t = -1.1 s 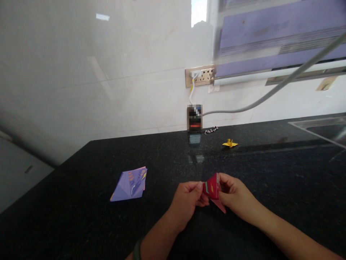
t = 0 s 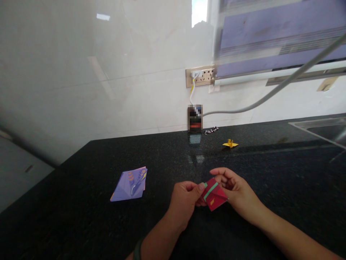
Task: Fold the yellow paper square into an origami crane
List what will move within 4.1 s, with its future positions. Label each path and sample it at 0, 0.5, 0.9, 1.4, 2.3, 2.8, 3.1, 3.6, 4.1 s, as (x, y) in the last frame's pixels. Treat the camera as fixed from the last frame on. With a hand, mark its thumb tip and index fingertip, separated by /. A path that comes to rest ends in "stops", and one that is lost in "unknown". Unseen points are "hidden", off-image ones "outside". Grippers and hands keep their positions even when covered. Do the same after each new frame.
red patterned origami paper: (214, 194) (208, 180) (214, 186) (212, 191) (216, 196) (209, 181) (207, 181) (209, 188) (206, 184)
left hand: (206, 183)/(206, 195) (209, 187)/(207, 195) (219, 201)/(215, 203) (218, 198)/(220, 209) (208, 190)/(210, 209) (208, 187)/(210, 196) (208, 188)/(210, 197) (213, 192)/(214, 199) (207, 186)/(211, 191)
right hand: (211, 187)/(212, 174) (219, 178)/(209, 175) (212, 186)/(210, 190) (212, 184)/(208, 194) (212, 187)/(213, 201) (209, 188)/(208, 193) (214, 179)/(214, 189) (211, 188)/(211, 186) (213, 182)/(211, 185)

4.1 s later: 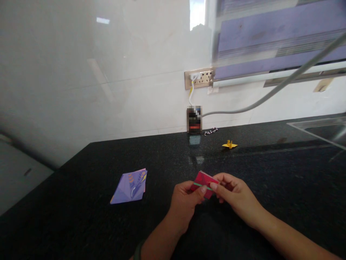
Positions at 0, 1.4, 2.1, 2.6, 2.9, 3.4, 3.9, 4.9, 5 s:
red patterned origami paper: (205, 185) (205, 189) (204, 187) (206, 194) (205, 195) stops
left hand: (206, 187)/(210, 192) (200, 182)/(204, 182) (199, 182)/(203, 179) (200, 184)/(206, 183) (199, 182)/(205, 183) (199, 183)/(205, 187) (198, 181)/(204, 184) (200, 183)/(202, 187) (200, 183)/(202, 187)
right hand: (212, 183)/(211, 186) (212, 186)/(211, 179) (212, 186)/(215, 183) (214, 191)/(205, 184) (215, 194)/(203, 184) (216, 198)/(202, 189) (214, 198)/(201, 189) (205, 193)/(213, 199) (205, 193)/(214, 200)

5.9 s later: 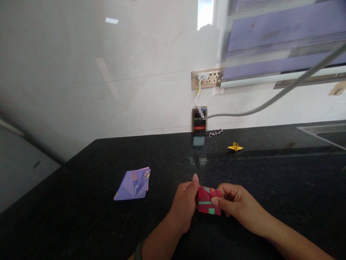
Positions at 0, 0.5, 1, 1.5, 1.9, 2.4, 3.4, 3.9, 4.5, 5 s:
red patterned origami paper: (209, 200) (211, 196) (218, 206) (206, 189) (205, 188) (209, 186) (210, 185) (210, 185) (212, 191) (215, 192)
left hand: (201, 179)/(207, 198) (205, 184)/(208, 194) (216, 195)/(218, 207) (202, 181)/(208, 190) (202, 180)/(208, 189) (209, 186)/(214, 185) (213, 188)/(216, 185) (214, 194)/(217, 184) (211, 195)/(214, 186) (213, 195)/(209, 182)
right hand: (212, 198)/(222, 206) (213, 191)/(217, 201) (216, 190)/(218, 197) (217, 195)/(221, 193) (218, 198)/(216, 187) (220, 195)/(210, 189) (215, 189)/(213, 191) (215, 189)/(213, 191) (215, 194)/(215, 177) (210, 198)/(209, 201)

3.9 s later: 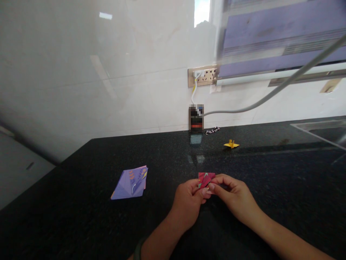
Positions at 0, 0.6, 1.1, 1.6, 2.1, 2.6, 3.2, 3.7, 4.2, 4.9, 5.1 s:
red patterned origami paper: (206, 181) (208, 187) (210, 188) (210, 192) (210, 191) (214, 208) (216, 195) (213, 186) (214, 190) (206, 190) (207, 190)
left hand: (209, 190)/(212, 180) (207, 191)/(210, 182) (209, 191)/(205, 178) (206, 185)/(207, 189) (206, 185)/(206, 192) (210, 199)/(208, 208) (211, 197)/(209, 205) (210, 189)/(210, 194) (210, 188)/(217, 195) (206, 183)/(209, 185) (204, 182)/(205, 182)
right hand: (211, 185)/(209, 187) (210, 190)/(210, 174) (206, 194)/(205, 197) (204, 196)/(205, 201) (204, 195)/(205, 201) (208, 190)/(210, 196) (214, 180)/(214, 188) (211, 188)/(208, 190) (220, 182)/(209, 177) (210, 189)/(211, 189) (210, 186)/(210, 189)

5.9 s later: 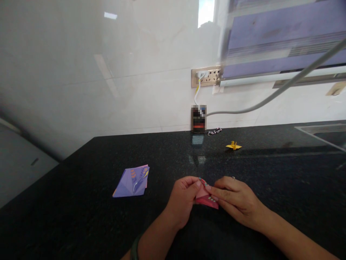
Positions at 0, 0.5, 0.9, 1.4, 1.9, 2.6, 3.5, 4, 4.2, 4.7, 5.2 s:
red patterned origami paper: (206, 194) (206, 195) (205, 194) (206, 196) (207, 197) (206, 198) (210, 194) (211, 197) (205, 185) (209, 181) (210, 184)
left hand: (203, 182)/(207, 185) (204, 182)/(207, 185) (206, 181)/(205, 186) (206, 183)/(206, 186) (207, 184)/(206, 187) (204, 180)/(207, 188) (210, 187)/(208, 188) (210, 187)/(211, 194) (203, 180)/(208, 187) (207, 182)/(213, 181) (211, 186)/(215, 184)
right hand: (220, 198)/(205, 188) (218, 199)/(203, 192) (216, 186)/(209, 188) (210, 190)/(212, 196) (210, 192)/(214, 198) (210, 194)/(214, 200) (212, 187)/(212, 194) (212, 187)/(210, 191) (212, 201)/(206, 181) (217, 186)/(211, 186) (215, 185)/(212, 190)

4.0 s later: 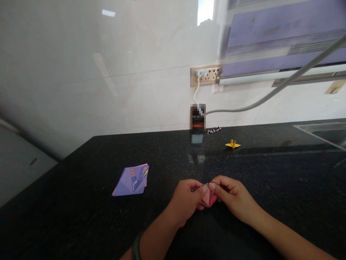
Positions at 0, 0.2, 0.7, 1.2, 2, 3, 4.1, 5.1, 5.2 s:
red patterned origami paper: (209, 195) (204, 184) (208, 179) (208, 182) (207, 189) (207, 196) (214, 190) stops
left hand: (209, 185)/(209, 193) (202, 179)/(206, 185) (205, 181)/(212, 179) (209, 185)/(214, 183) (208, 188)/(205, 182) (204, 183)/(208, 190) (211, 188)/(213, 192) (211, 191)/(210, 195) (212, 191)/(211, 196)
right hand: (210, 185)/(209, 189) (211, 199)/(205, 179) (216, 184)/(210, 185) (214, 183)/(211, 188) (210, 191)/(213, 196) (206, 192)/(208, 204) (211, 184)/(214, 194) (210, 188)/(211, 196) (210, 188)/(211, 197)

